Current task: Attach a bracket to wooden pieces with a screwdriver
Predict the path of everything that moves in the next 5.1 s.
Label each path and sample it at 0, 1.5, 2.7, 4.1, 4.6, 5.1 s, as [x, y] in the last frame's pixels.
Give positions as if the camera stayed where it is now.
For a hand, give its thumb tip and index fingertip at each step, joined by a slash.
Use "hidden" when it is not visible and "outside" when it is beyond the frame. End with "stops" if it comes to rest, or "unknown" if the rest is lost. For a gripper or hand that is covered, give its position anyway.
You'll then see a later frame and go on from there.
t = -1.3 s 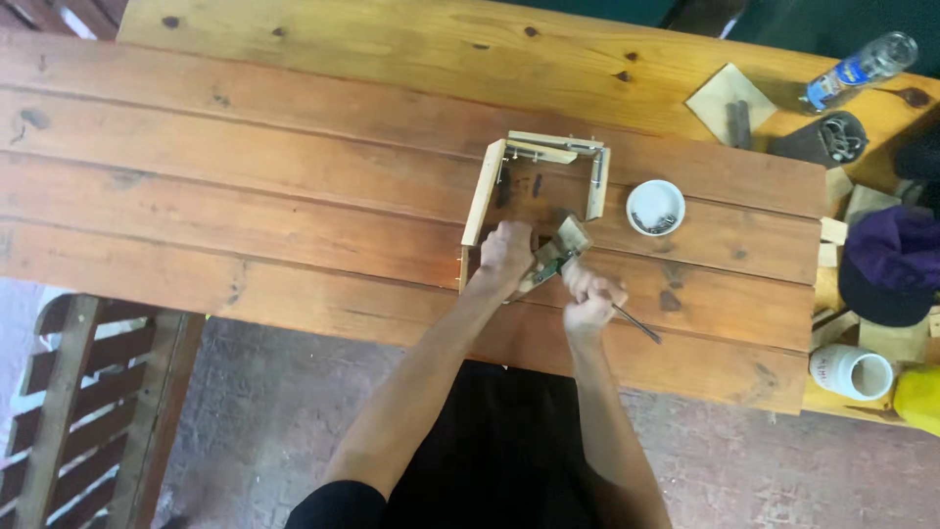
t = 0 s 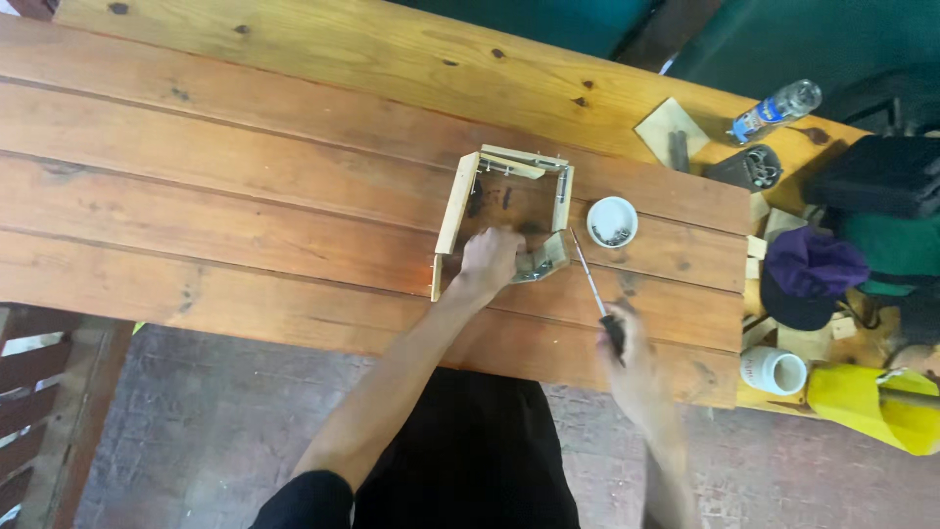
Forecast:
screwdriver with black and green handle: [599, 301] [566, 272] [555, 258] [570, 277] [560, 274] [550, 272]
left hand: [512, 261]/[520, 258] [529, 283]/[534, 280] [534, 288]/[532, 282] [509, 297]/[515, 268] [510, 285]/[515, 269] [505, 280]/[511, 274]
right hand: [600, 337]/[606, 306] [596, 282]/[602, 281] [580, 273]/[588, 273] [586, 285]/[597, 295] [576, 283]/[586, 293] [579, 283]/[590, 292]

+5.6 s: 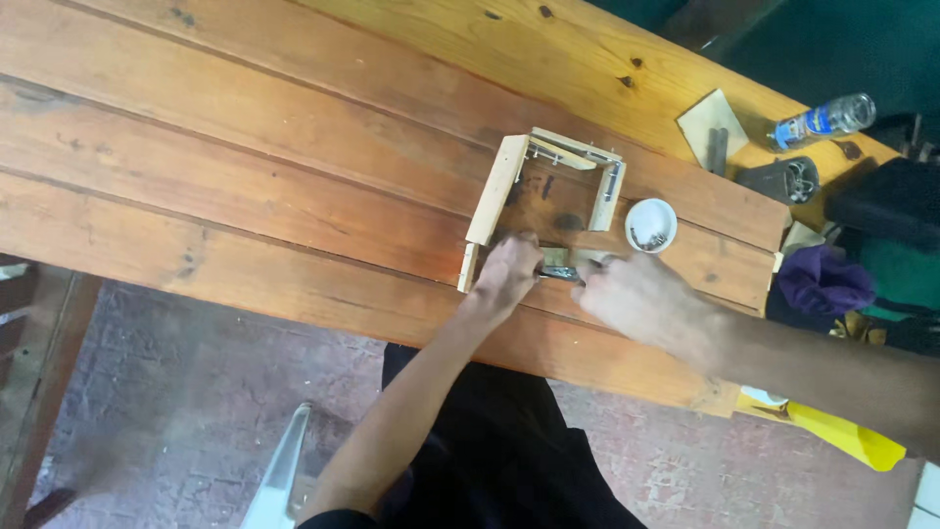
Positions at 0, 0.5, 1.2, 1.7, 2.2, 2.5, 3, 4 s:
screwdriver with black and green handle: [573, 279] [573, 274] [684, 347] [663, 361] [614, 304] [612, 323] [676, 340] [638, 266]
medium wooden corner with metal bracket: [558, 266] [561, 264] [562, 259] [579, 276] [577, 279] [581, 281] [561, 276] [585, 270]
left hand: [536, 277]/[534, 274] [537, 274]/[533, 270] [533, 274]/[537, 260] [542, 278]/[557, 248] [571, 244]/[601, 233] [589, 246]/[605, 238] [539, 287]/[555, 259] [554, 261]/[557, 266]
right hand: [603, 292]/[604, 299] [597, 290]/[606, 297] [688, 371]/[685, 343] [646, 369]/[647, 363] [600, 309]/[596, 305] [598, 322]/[593, 318] [656, 352]/[670, 326] [655, 270]/[646, 270]

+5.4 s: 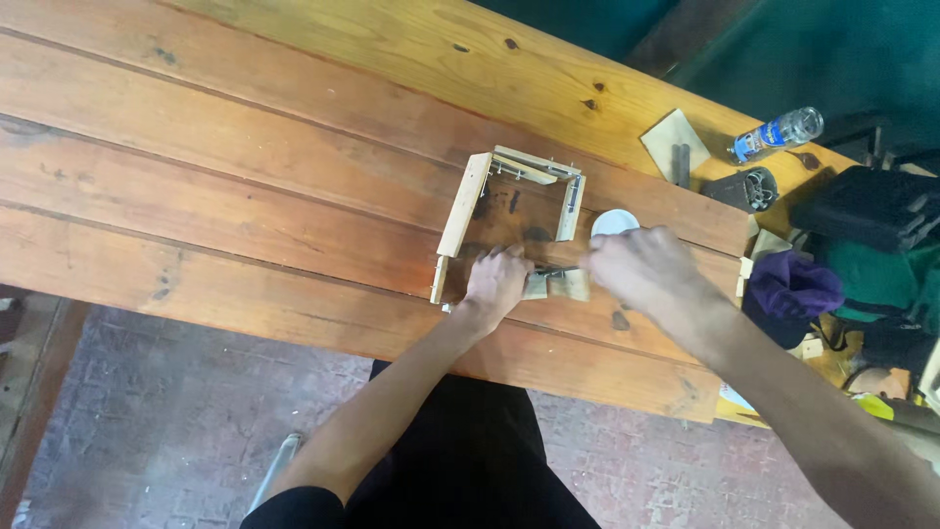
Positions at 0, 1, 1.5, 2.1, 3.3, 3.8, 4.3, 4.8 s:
screwdriver with black and green handle: [573, 269] [567, 263] [552, 263] [562, 268] [562, 276] [557, 277] [544, 276] [554, 284]
right hand: [609, 272]/[608, 283] [604, 284]/[602, 280] [583, 280]/[591, 282] [588, 275]/[599, 294] [580, 287]/[593, 307] [578, 284]/[590, 304] [575, 288]/[579, 302] [567, 294]/[566, 303]

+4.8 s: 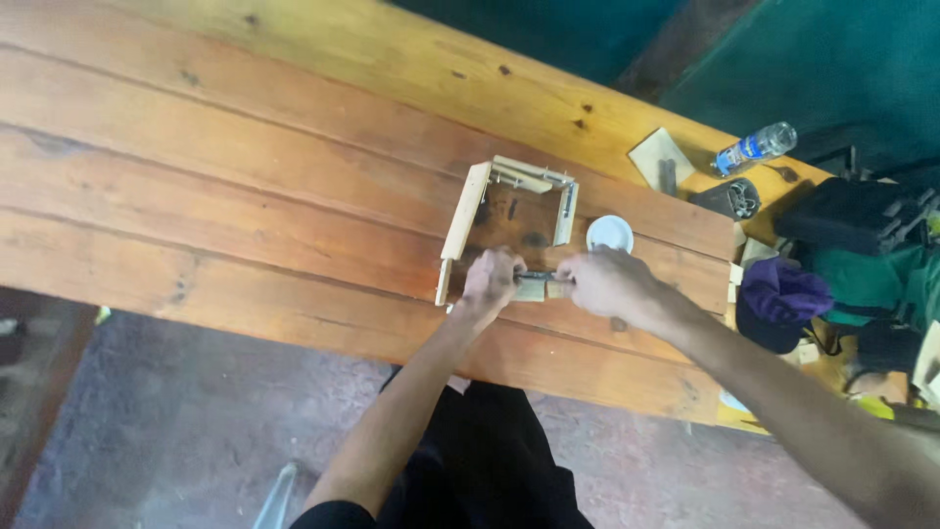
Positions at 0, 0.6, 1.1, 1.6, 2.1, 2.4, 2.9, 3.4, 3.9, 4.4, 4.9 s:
screwdriver with black and green handle: [555, 278] [602, 313] [590, 311] [591, 323] stops
medium wooden corner with metal bracket: [540, 285] [531, 284] [543, 281] [556, 288] [561, 290] [561, 298] [550, 293] stops
small wooden corner with metal bracket: [442, 288] [442, 288] [442, 288] [442, 288] [442, 288] [442, 288] [456, 299] [452, 298] [446, 297] [452, 300] [457, 300]
left hand: [515, 278]/[523, 275] [505, 288]/[517, 269] [514, 287]/[528, 268] [516, 283]/[530, 264] [544, 275]/[551, 270] [549, 276]/[570, 256] [474, 287]/[449, 282] [468, 284]/[445, 260] [454, 280]/[443, 263] [460, 283]/[448, 275] [464, 281]/[452, 265]
right hand: [568, 286]/[567, 296] [607, 337]/[615, 334] [590, 329]/[607, 326] [574, 306]/[583, 288] [558, 321]/[571, 309] [569, 293]/[584, 280] [545, 281]/[549, 269] [558, 286]/[568, 288] [555, 279]/[566, 283] [554, 279]/[565, 284] [559, 278]/[569, 275]

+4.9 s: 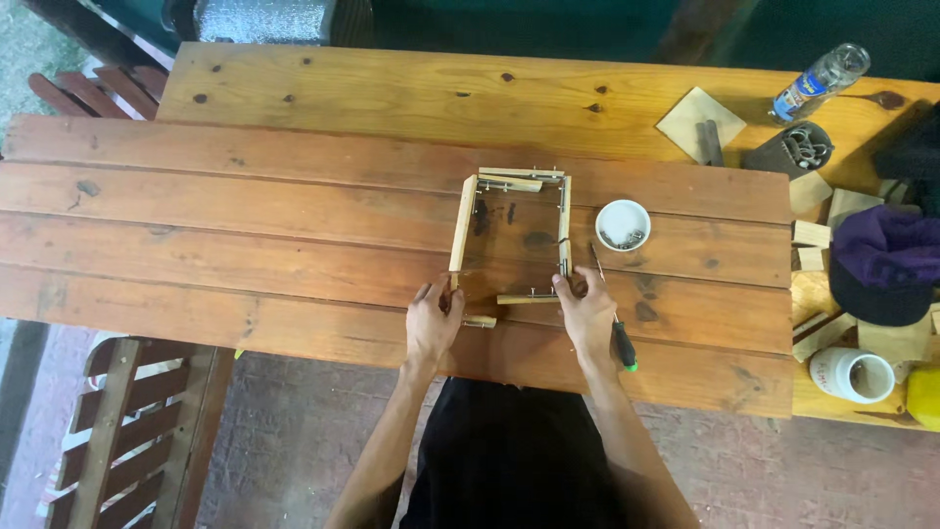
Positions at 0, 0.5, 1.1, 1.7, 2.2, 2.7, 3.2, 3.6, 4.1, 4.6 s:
medium wooden corner with metal bracket: [552, 292] [551, 293] [550, 292] [549, 294] [543, 292] [549, 285] [548, 286] [548, 295] [513, 312] [521, 304]
small wooden corner with metal bracket: [461, 312] [464, 308] [470, 317] [470, 317] [470, 317] [470, 317] [466, 309] [459, 329] [448, 330] [489, 313]
left hand: [461, 293]/[452, 280] [459, 287]/[449, 270] [468, 256]/[458, 243] [465, 254]/[462, 243] [465, 256]/[461, 245] [465, 259]/[460, 247] [466, 297]/[454, 272] [455, 318]/[451, 311] [445, 321]/[439, 307] [496, 314]/[492, 289]
right hand: [555, 278]/[572, 272] [553, 280]/[571, 272] [554, 281]/[570, 274] [556, 279]/[570, 275] [547, 278]/[562, 273] [553, 274]/[568, 272] [551, 275]/[572, 270] [553, 286]/[566, 282] [509, 307]/[545, 305] [496, 352]/[506, 328]

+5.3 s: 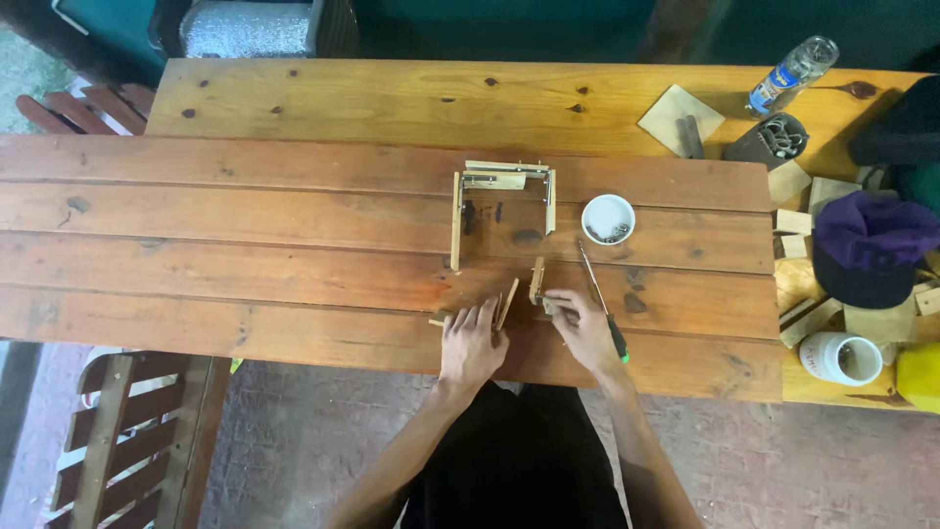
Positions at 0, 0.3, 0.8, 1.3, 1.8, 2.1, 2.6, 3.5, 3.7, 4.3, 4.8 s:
medium wooden corner with metal bracket: [496, 314] [471, 327] [465, 331] [472, 321] stops
small wooden corner with metal bracket: [540, 291] [548, 300] [557, 283] [554, 287] [559, 296] stops
long wooden corner with metal bracket: [460, 191] [460, 191] [460, 191] [460, 191] [460, 191] [460, 191] [466, 186] [437, 186] [436, 183] [438, 190] [425, 192]
wooden corner with metal bracket: [548, 173] [548, 173] [548, 173] [548, 173] [548, 173] [548, 173] [537, 176] [567, 187] [560, 189] [565, 196] [567, 197]
left hand: [498, 333]/[495, 301] [472, 349]/[473, 327] [467, 360]/[477, 346] [476, 345]/[486, 332] [481, 353]/[488, 333] [474, 312]/[470, 304] [472, 200]/[457, 173] [438, 187]/[435, 170] [437, 185]/[435, 169] [438, 195]/[436, 176] [428, 207]/[407, 184]
right hand: [553, 312]/[549, 295] [559, 315]/[554, 297] [554, 297]/[546, 286] [541, 298]/[546, 281] [555, 263]/[564, 246] [557, 224]/[571, 203] [536, 183]/[534, 165] [568, 187]/[564, 176] [557, 193]/[554, 177] [559, 201]/[561, 179] [570, 198]/[585, 176]

